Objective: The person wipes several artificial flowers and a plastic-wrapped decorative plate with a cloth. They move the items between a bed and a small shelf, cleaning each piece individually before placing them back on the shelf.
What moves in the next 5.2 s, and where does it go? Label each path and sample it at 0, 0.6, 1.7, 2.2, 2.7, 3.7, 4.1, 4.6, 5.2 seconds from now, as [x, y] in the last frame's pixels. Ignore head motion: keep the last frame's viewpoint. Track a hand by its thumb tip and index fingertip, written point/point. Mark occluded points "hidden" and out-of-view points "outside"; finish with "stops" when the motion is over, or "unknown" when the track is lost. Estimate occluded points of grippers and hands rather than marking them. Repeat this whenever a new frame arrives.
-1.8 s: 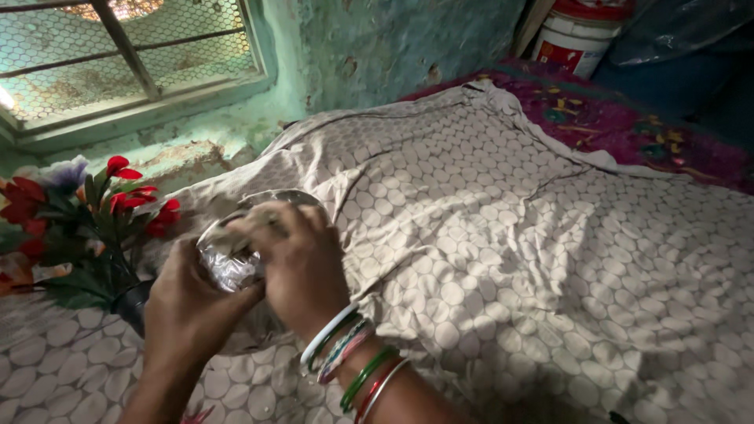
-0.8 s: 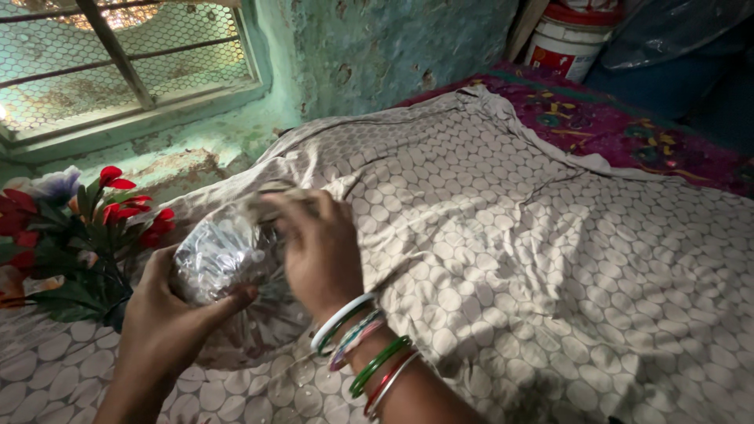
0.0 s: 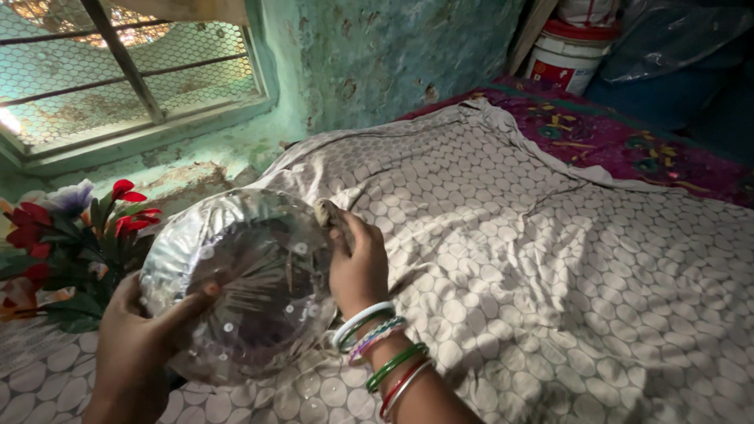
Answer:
plastic-wrapped decorative plate with red flowers: [240, 285] [214, 260] [209, 236] [251, 279] [239, 293] [255, 295] [251, 284] [270, 299] [291, 303]
grey-beige wiping cloth: [326, 217] [197, 276] [327, 260] [351, 251] [331, 227] [243, 238] [279, 230] [298, 229] [335, 221]
left hand: [207, 296]/[182, 276] [171, 272]/[177, 282] [163, 256]/[141, 256] [94, 251]/[206, 252] [175, 286]/[187, 278] [194, 251]/[219, 242] [196, 250]/[220, 236] [235, 252]/[248, 234] [265, 257]/[269, 236]
right hand: [335, 232]/[344, 211] [233, 310]/[198, 277] [318, 253]/[321, 218] [349, 260]/[344, 234] [326, 243]/[336, 218] [254, 269]/[245, 229] [275, 248]/[286, 215] [295, 238]/[306, 207] [334, 228]/[346, 215]

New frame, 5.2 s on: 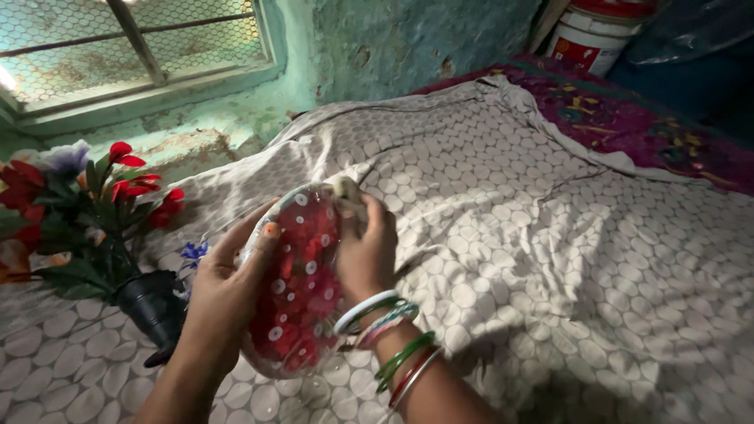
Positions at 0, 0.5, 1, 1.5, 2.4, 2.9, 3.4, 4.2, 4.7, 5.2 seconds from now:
plastic-wrapped decorative plate with red flowers: [299, 280] [267, 262] [263, 242] [231, 233] [287, 270] [276, 244] [253, 238] [278, 238] [282, 221] [265, 274]
grey-beige wiping cloth: [346, 198] [277, 215] [239, 224] [287, 223] [295, 183] [375, 210] [253, 224] [373, 221] [392, 214] [316, 226]
left hand: [273, 231]/[277, 209] [224, 227]/[231, 209] [191, 214]/[209, 197] [143, 205]/[165, 193] [250, 226]/[263, 210] [188, 207]/[213, 194] [175, 210]/[188, 193] [185, 212]/[211, 189] [162, 232]/[221, 232] [183, 236]/[202, 225]
right hand: [346, 205]/[358, 191] [285, 239]/[294, 213] [228, 253]/[241, 225] [283, 239]/[294, 214] [302, 206]/[315, 179] [371, 216]/[380, 207] [252, 251]/[258, 223] [376, 220]/[374, 212] [411, 200]/[386, 192] [323, 229]/[326, 216]

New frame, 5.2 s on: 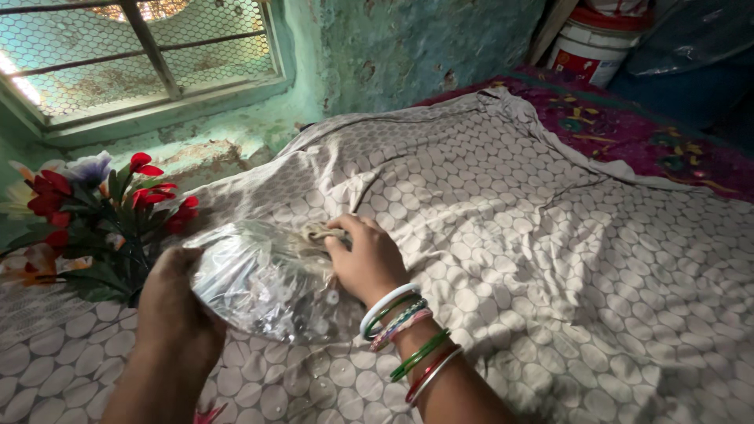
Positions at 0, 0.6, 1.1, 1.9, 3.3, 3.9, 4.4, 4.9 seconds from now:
plastic-wrapped decorative plate with red flowers: [273, 283] [294, 312] [290, 314] [324, 294] [301, 283] [297, 257] [300, 292] [309, 289]
grey-beige wiping cloth: [323, 236] [316, 217] [336, 214] [368, 282] [374, 225] [304, 260] [322, 216] [371, 213]
left hand: [197, 246]/[214, 235] [273, 255]/[288, 238] [274, 258]/[289, 243] [327, 290]/[334, 253] [223, 256]/[235, 251] [213, 252]/[227, 238] [264, 242]/[281, 229] [251, 231]/[267, 223]
right hand: [329, 238]/[332, 226] [323, 216]/[328, 202] [343, 217]/[346, 207] [367, 227]/[337, 249] [380, 239]/[384, 218] [240, 283]/[233, 237] [301, 236]/[291, 198] [358, 223]/[368, 199]

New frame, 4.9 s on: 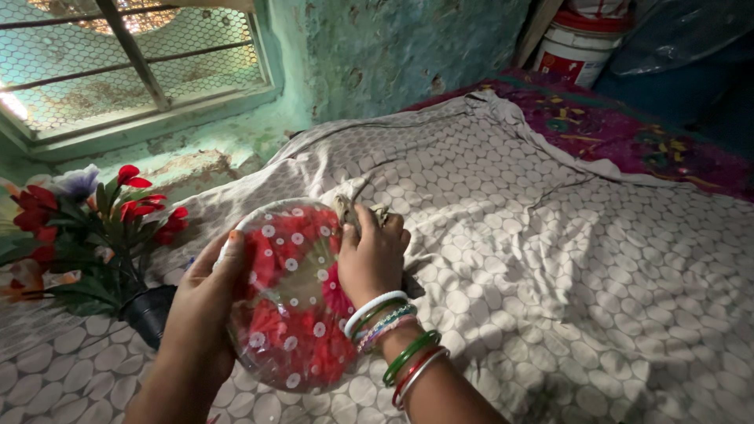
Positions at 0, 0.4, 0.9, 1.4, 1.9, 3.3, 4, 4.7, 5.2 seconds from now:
plastic-wrapped decorative plate with red flowers: [297, 294] [279, 256] [241, 260] [280, 254] [271, 268] [240, 154] hidden hidden hidden
grey-beige wiping cloth: [358, 217] [291, 255] [275, 220] [229, 238] [336, 205] [357, 213] hidden hidden hidden
left hand: [235, 239]/[253, 230] [192, 245]/[213, 233] [141, 245]/[173, 235] [175, 246]/[198, 232] [182, 236]/[207, 224] [199, 152]/[148, 124] unknown
right hand: [346, 226]/[356, 202] [217, 274]/[225, 231] [274, 237]/[288, 211] [213, 274]/[216, 239] [341, 223]/[352, 204] [333, 159]/[338, 151] unknown

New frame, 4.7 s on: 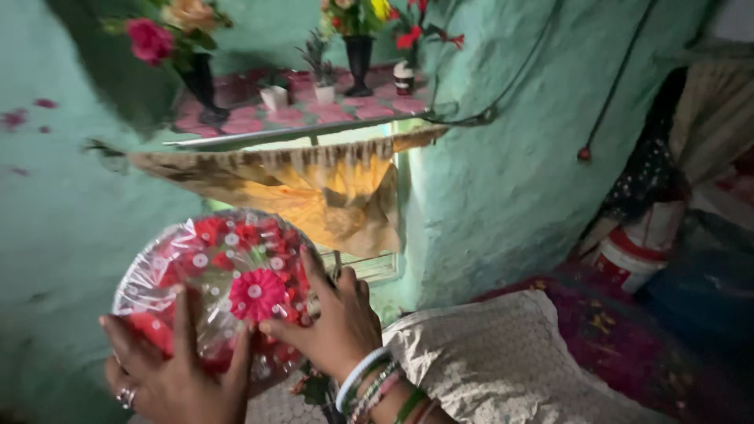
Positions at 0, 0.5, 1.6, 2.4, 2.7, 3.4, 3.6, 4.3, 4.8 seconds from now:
plastic-wrapped decorative plate with red flowers: [222, 297] outside hidden hidden hidden hidden hidden hidden hidden
grey-beige wiping cloth: [316, 304] [86, 338] hidden hidden hidden hidden hidden hidden hidden
left hand: [245, 330]/[183, 293] outside unknown
right hand: [259, 332]/[308, 242] outside/[44, 247] unknown

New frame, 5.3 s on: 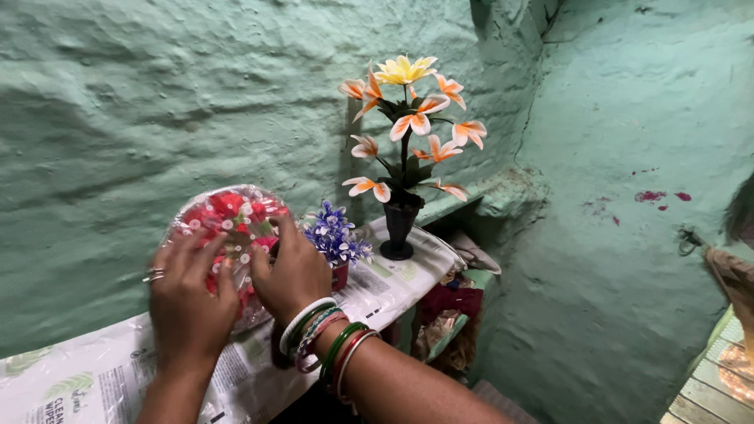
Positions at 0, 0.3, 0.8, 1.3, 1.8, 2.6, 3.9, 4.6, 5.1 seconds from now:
plastic-wrapped decorative plate with red flowers: [231, 257] [243, 277] [243, 277] [243, 277] hidden hidden hidden hidden hidden
grey-beige wiping cloth: [276, 252] [258, 280] [273, 274] [399, 306] [574, 316] outside outside outside outside
left hand: [228, 262]/[223, 232] [261, 276]/[263, 243] [258, 275]/[268, 253] [394, 289]/[391, 277] [562, 298]/[552, 283] outside outside outside outside
right hand: [256, 247]/[275, 223] [273, 205]/[281, 214] [248, 281]/[282, 222] [416, 276]/[414, 251] [602, 293]/[597, 264] outside outside outside outside

